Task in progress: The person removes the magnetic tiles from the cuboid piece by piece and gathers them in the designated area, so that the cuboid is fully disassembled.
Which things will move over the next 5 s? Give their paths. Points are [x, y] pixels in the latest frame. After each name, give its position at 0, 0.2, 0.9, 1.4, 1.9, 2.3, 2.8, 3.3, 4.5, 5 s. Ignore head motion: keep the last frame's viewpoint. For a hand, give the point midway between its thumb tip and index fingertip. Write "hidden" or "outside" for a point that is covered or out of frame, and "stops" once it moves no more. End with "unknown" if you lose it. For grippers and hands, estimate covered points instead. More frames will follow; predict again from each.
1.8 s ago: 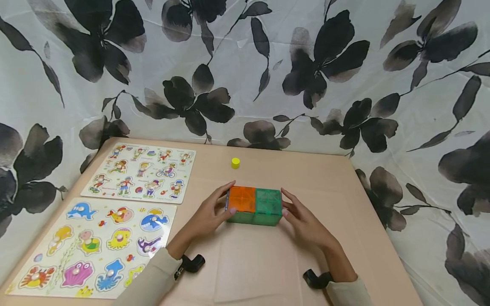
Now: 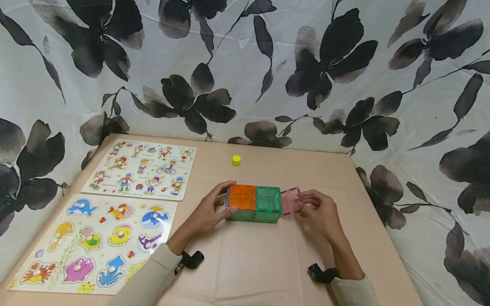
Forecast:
pink square magnetic tile: [290, 201] [292, 192] [284, 176] stops
green square magnetic tile: [269, 199] [269, 199] [269, 199] [269, 199] [269, 199] [268, 198] [271, 191] [302, 175] [309, 179] [309, 179]
right hand: [297, 202] [300, 192] [293, 176] [292, 176] [279, 198] [275, 202] [282, 194] [312, 178] [293, 199] [275, 222]

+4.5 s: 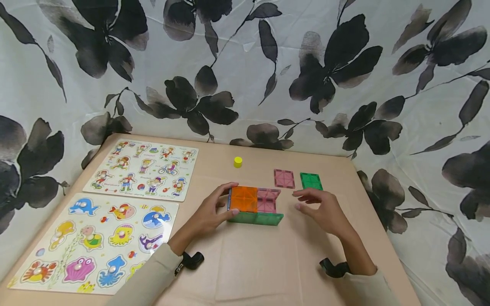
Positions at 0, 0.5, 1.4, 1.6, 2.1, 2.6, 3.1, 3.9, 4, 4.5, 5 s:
green square magnetic tile: [268, 219] [266, 219] [285, 212] [297, 202] [326, 183] [338, 181] [338, 186] stops
pink square magnetic tile: [268, 195] [268, 195] [268, 195] [268, 195] [268, 195] [268, 195] [268, 195] [265, 195] [265, 195] [269, 190] [293, 194]
right hand: [294, 202] [276, 225] [297, 216] [310, 205] [338, 187] [348, 184] [348, 187] [272, 198] [272, 196] [279, 188] [303, 188]

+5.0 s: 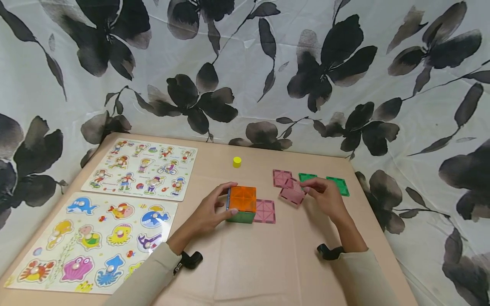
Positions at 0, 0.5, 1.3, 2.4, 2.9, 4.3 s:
pink square magnetic tile: [293, 193] [295, 202] [293, 205] stops
pink square magnetic tile: [264, 212] [264, 212] [264, 212] [270, 221] [295, 208] hidden
right hand: [303, 187] [303, 192] [276, 206] [279, 220] [306, 210] [294, 211]

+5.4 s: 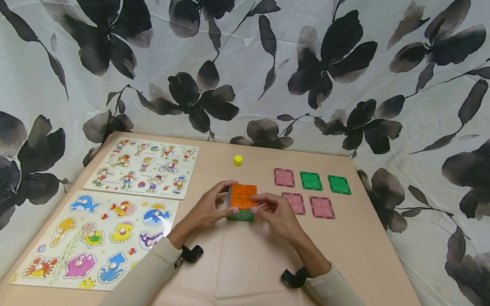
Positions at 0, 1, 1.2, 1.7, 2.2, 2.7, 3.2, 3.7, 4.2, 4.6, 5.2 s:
orange square magnetic tile: [243, 196] [246, 192] [258, 190] [296, 188] [330, 192] [350, 203] [348, 208] stops
green square magnetic tile: [242, 216] [242, 216] [242, 216] [242, 216] [242, 216] [242, 216] [242, 216] [242, 216] [241, 216] [250, 225] [278, 230]
right hand: [250, 206] [256, 197] [268, 195] [306, 193] [342, 197] [362, 207] [357, 208] [278, 211] [250, 220] [261, 223] [288, 222]

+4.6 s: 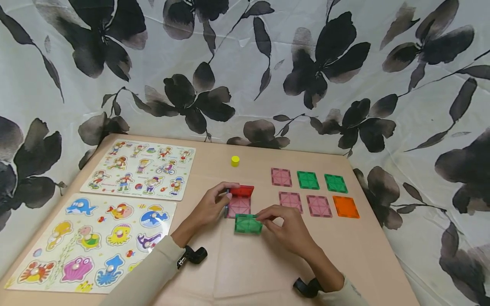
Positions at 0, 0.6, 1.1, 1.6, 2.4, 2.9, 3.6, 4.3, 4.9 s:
green square magnetic tile: [248, 224] [275, 229] [279, 229] [281, 234] stops
red square magnetic tile: [242, 190] [242, 190] [242, 190] [242, 190] [242, 190] [252, 184] [290, 199] [315, 230] [314, 231]
right hand: [258, 223] [286, 221] [289, 221] [273, 208] [249, 192] [259, 185] [300, 194] [324, 219] [319, 217]

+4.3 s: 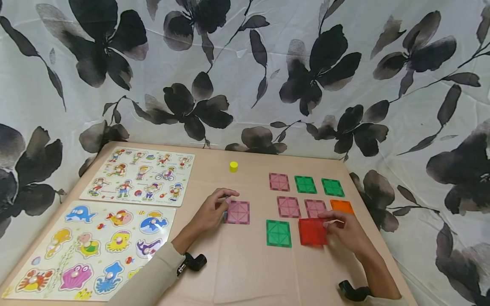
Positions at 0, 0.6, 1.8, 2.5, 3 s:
pink square magnetic tile: [238, 212] [238, 212] [238, 212] [249, 213] [279, 215]
blue square magnetic tile: [225, 215] [225, 215] [220, 208] [226, 211] [238, 213]
left hand: [232, 199] [232, 198] [221, 207] [226, 213] [236, 214]
right hand: [322, 221] [316, 220] [237, 215] [249, 218] [279, 218]

